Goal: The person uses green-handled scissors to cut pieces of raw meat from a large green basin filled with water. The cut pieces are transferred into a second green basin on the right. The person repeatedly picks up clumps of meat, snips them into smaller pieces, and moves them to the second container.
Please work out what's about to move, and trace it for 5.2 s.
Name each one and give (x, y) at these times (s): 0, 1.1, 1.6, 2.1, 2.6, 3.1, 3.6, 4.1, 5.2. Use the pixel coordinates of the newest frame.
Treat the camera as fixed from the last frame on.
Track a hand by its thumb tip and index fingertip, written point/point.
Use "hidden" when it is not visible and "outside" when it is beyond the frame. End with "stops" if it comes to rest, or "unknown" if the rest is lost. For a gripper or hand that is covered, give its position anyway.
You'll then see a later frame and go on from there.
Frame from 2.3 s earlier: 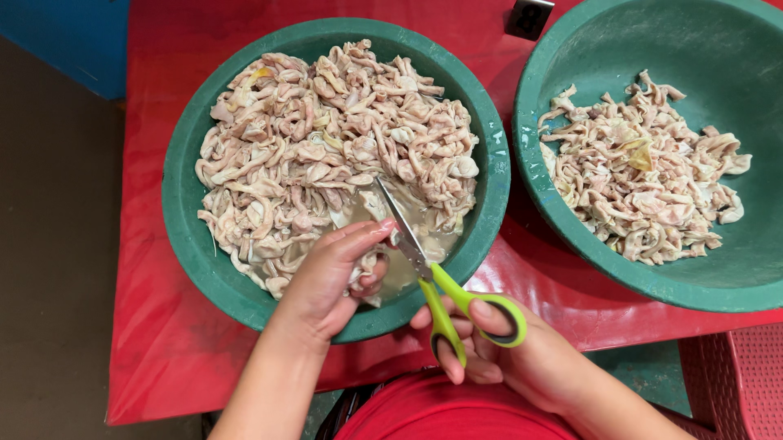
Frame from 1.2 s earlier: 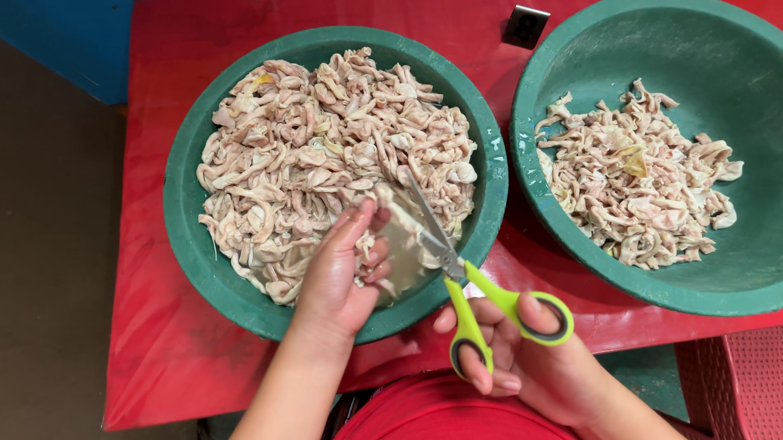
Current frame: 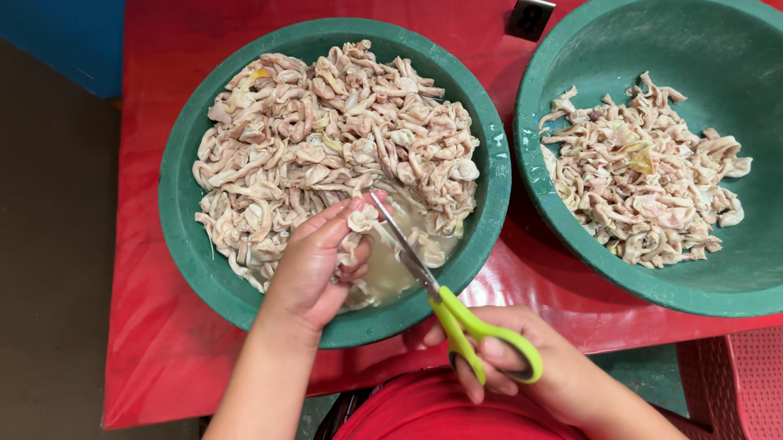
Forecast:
green-handled scissors: (436, 292) (416, 282) (426, 268) (427, 276) (426, 260) (438, 256) (460, 248) (469, 250) (447, 275)
handful of pale raw intestines: (356, 235) (355, 222) (388, 243) (376, 240) (382, 242) (378, 244) (362, 245) (331, 224) (339, 244)
left hand: (358, 205)/(381, 198) (341, 180)/(361, 183) (383, 207)/(403, 211) (369, 191)/(373, 205) (367, 203)/(387, 212) (382, 234)/(390, 232) (369, 233)/(377, 220) (332, 191)/(353, 188) (359, 225)/(368, 232)
right hand: (486, 343)/(431, 337) (455, 340)/(411, 328) (459, 318)/(414, 310) (467, 328)/(416, 319) (437, 323)/(424, 311) (467, 302)/(436, 305) (478, 299)/(451, 294) (484, 303)/(457, 294) (466, 335)/(437, 320)

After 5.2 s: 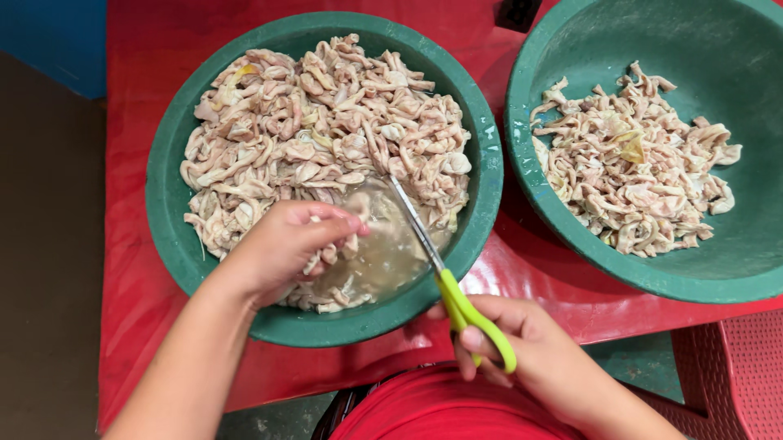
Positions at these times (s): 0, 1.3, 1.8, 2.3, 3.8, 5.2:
green-handled scissors: (443, 274) (433, 262) (416, 284) (432, 268) (416, 275) (421, 263)
handful of pale raw intestines: (334, 244) (350, 246) (364, 248) (367, 242) (371, 244) (372, 256)
left hand: (354, 225)/(363, 232) (351, 218)/(384, 210) (374, 216)/(380, 223) (353, 202)/(367, 204) (367, 208)/(378, 213) (396, 238)/(401, 238)
right hand: (463, 333)/(434, 318) (512, 276)/(423, 324) (445, 337)/(406, 333) (507, 296)/(415, 328) (435, 337)/(411, 314) (446, 306)/(418, 317)

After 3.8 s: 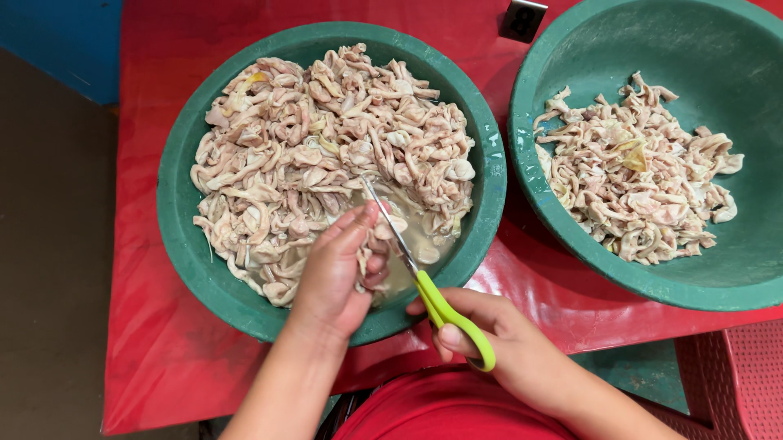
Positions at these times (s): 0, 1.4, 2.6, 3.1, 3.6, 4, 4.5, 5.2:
green-handled scissors: (418, 275) (423, 263) (423, 258) (426, 283) (421, 272) (426, 266) (453, 255) (470, 252)
handful of pale raw intestines: (373, 244) (374, 256) (366, 243) (370, 247) (370, 239) (373, 241) (371, 245) (361, 233)
left hand: (370, 208)/(380, 213) (398, 239)/(403, 239) (383, 226)/(381, 217) (377, 216)/(379, 218) (379, 225)/(376, 228) (388, 227)/(383, 225) (376, 221)/(378, 233) (375, 220)/(371, 228)
right hand: (437, 337)/(412, 314) (447, 306)/(420, 317) (463, 264)/(409, 301) (477, 322)/(421, 342) (475, 292)/(405, 334) (473, 272)/(413, 316) (494, 279)/(447, 302) (492, 293)/(447, 296)

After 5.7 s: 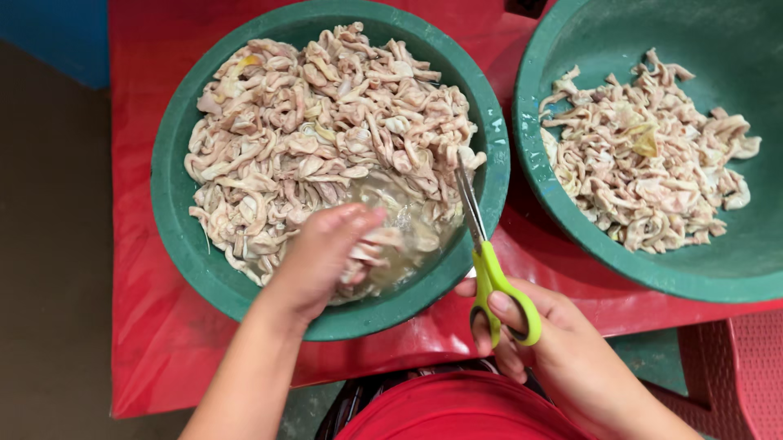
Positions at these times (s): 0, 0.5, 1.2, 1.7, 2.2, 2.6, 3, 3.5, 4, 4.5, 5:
green-handled scissors: (482, 247) (496, 237) (492, 243) (434, 300) (425, 311) (423, 303) (425, 312) (416, 285) (420, 272) (414, 274) (414, 274)
handful of pale raw intestines: (369, 248) (328, 232) (392, 233) (334, 231) (322, 230) (330, 243) (326, 239) (361, 252) (355, 242) (347, 249) (347, 255)
left hand: (376, 215)/(380, 234) (334, 194)/(330, 204) (416, 233)/(411, 236) (346, 201)/(363, 185) (324, 193)/(330, 182) (334, 206)/(351, 194) (330, 196)/(331, 185) (367, 218)/(369, 200) (347, 199)/(367, 196) (339, 196)/(349, 201) (354, 211)/(369, 213)
right hand: (496, 299)/(460, 297) (513, 294)/(477, 283) (507, 303)/(477, 285) (471, 370)/(432, 348) (468, 384)/(430, 375) (468, 372)/(421, 357) (466, 387)/(432, 372) (436, 350)/(415, 335) (490, 305)/(413, 331) (475, 321)/(404, 331) (450, 332)/(407, 314)

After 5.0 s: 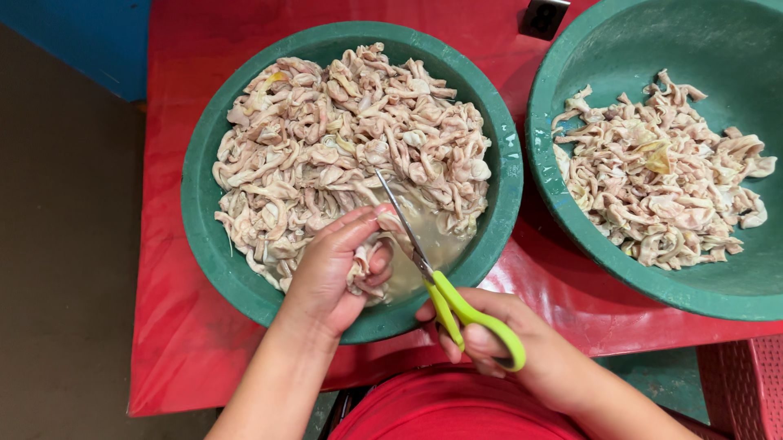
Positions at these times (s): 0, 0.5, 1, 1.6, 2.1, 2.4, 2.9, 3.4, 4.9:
green-handled scissors: (432, 276) (420, 277) (423, 281) (431, 259) (461, 247) (469, 251) (467, 251) (451, 278) (455, 266)
handful of pale raw intestines: (367, 257) (379, 255) (346, 250) (366, 249) (377, 264) (332, 250) (338, 246) (344, 242) (306, 233)
left hand: (375, 215)/(389, 217) (374, 206)/(394, 203) (368, 199)/(374, 207) (366, 237)/(373, 234) (403, 273)/(391, 280) (337, 212)/(335, 229) (383, 250)/(375, 245) (363, 209)/(379, 210) (308, 203)/(327, 196)
right hand: (467, 332)/(423, 317) (431, 346)/(412, 309) (446, 345)/(430, 324) (449, 321)/(431, 302) (474, 306)/(455, 293) (480, 307)/(461, 295) (478, 308)/(459, 293) (478, 341)/(448, 319) (476, 321)/(451, 304)

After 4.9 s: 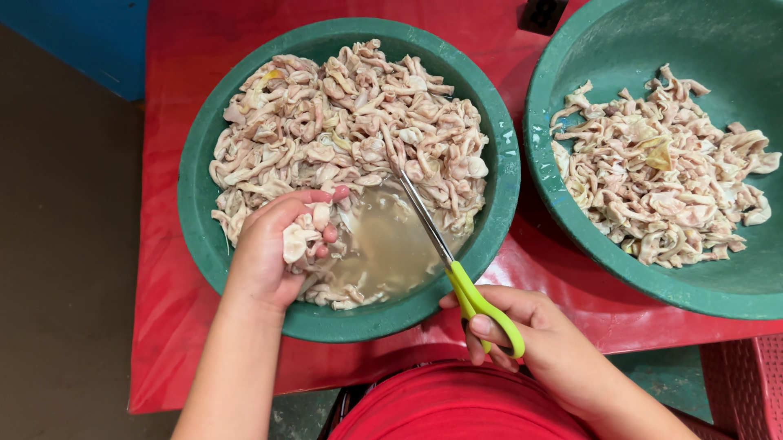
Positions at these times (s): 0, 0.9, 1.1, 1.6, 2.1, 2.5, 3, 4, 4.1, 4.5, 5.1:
green-handled scissors: (453, 265) (461, 258) (460, 260) (460, 261) (460, 261) (456, 264) (452, 270) (417, 298) (416, 299) (417, 298) (415, 282)
handful of pale raw intestines: (305, 232) hidden hidden (371, 219) (388, 209) (368, 273) (361, 250) (323, 246) (326, 249) (320, 248) (333, 257)
left hand: (306, 203)/(325, 196) (391, 197)/(375, 201) (386, 202)/(381, 198) (383, 184)/(387, 191) (394, 179)/(396, 188) (395, 250)/(385, 258) (375, 218)/(391, 228) (330, 194)/(342, 202) (334, 201)/(345, 206) (330, 205)/(345, 208) (351, 212)/(367, 216)
right hand: (473, 320)/(449, 303) (479, 314)/(456, 297) (479, 313)/(455, 298) (478, 315)/(454, 299) (480, 316)/(451, 300) (476, 318)/(453, 304) (473, 328)/(450, 311) (457, 359)/(413, 346) (458, 360)/(412, 350) (456, 361)/(412, 348) (468, 326)/(406, 331)

